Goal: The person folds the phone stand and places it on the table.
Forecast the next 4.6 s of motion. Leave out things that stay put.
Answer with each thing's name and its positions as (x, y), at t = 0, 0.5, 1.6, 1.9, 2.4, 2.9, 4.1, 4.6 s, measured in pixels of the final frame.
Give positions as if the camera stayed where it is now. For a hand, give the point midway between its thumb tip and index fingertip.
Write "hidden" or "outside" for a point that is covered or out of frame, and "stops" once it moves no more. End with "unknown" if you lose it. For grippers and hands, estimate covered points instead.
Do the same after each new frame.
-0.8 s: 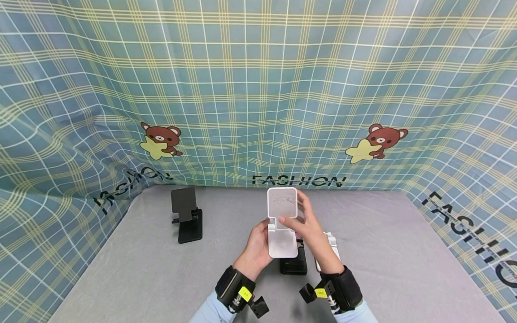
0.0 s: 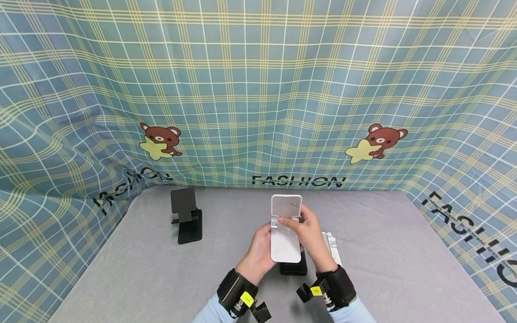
white folding phone stand: (286, 229) (287, 231) (282, 238) (270, 231) (269, 230) (267, 226) stops
left hand: (282, 222) (282, 223) (285, 223) (269, 218) (267, 216) (263, 211) (266, 217) (264, 220)
right hand: (282, 213) (284, 212) (280, 217) (268, 233) (263, 238) (277, 214) (277, 219) (277, 219)

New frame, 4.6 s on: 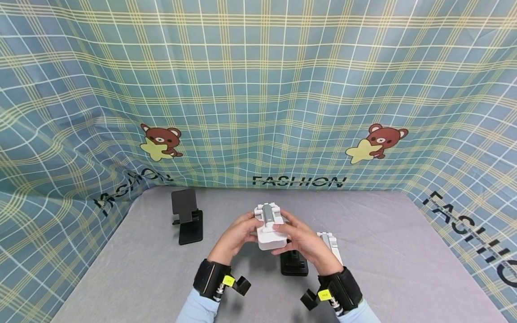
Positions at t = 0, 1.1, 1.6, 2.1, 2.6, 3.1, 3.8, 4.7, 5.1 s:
white folding phone stand: (271, 226) (263, 236) (261, 249) (261, 250) (261, 252) stops
black folding phone stand: (187, 216) (187, 216) (187, 216) (187, 216) (187, 216) (187, 216) (187, 216) (202, 212) (238, 213)
left hand: (265, 221) (259, 233) (254, 250) (253, 250) (252, 251) (235, 210) (165, 208) (194, 200) (231, 199)
right hand: (278, 220) (269, 234) (265, 251) (268, 260) (268, 261) (262, 249) (206, 206) (212, 199) (248, 197)

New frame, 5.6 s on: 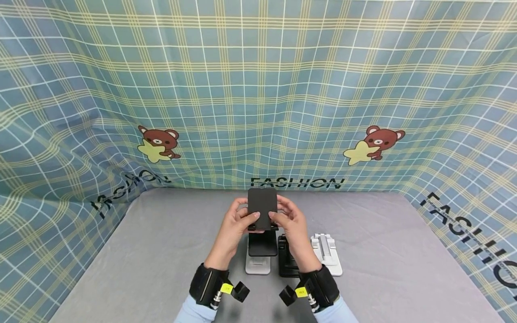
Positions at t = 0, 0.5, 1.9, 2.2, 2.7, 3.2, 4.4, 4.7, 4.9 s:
black folding phone stand: (263, 222) (269, 220) (269, 220) (273, 221) (274, 223) (278, 226) (276, 229) stops
left hand: (255, 207) (245, 205) (269, 225) (270, 227) (272, 227) stops
right hand: (272, 205) (280, 203) (279, 202) (272, 210) (273, 214) (277, 211) (293, 211) (284, 214) (282, 215)

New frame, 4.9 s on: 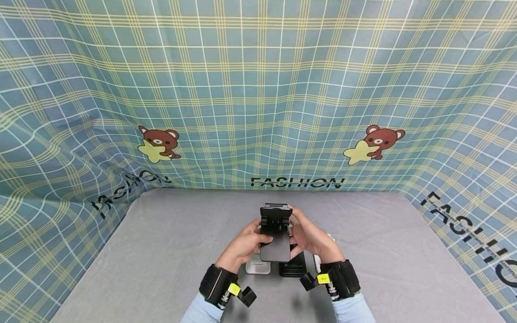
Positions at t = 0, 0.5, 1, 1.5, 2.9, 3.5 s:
black folding phone stand: (275, 231) (276, 230) (274, 229) (272, 229) (225, 248) (225, 250)
left hand: (273, 231) (267, 223) (270, 223) (267, 223) (216, 243) (215, 246)
right hand: (282, 215) (283, 223) (282, 224) (281, 224) (232, 249) (228, 254)

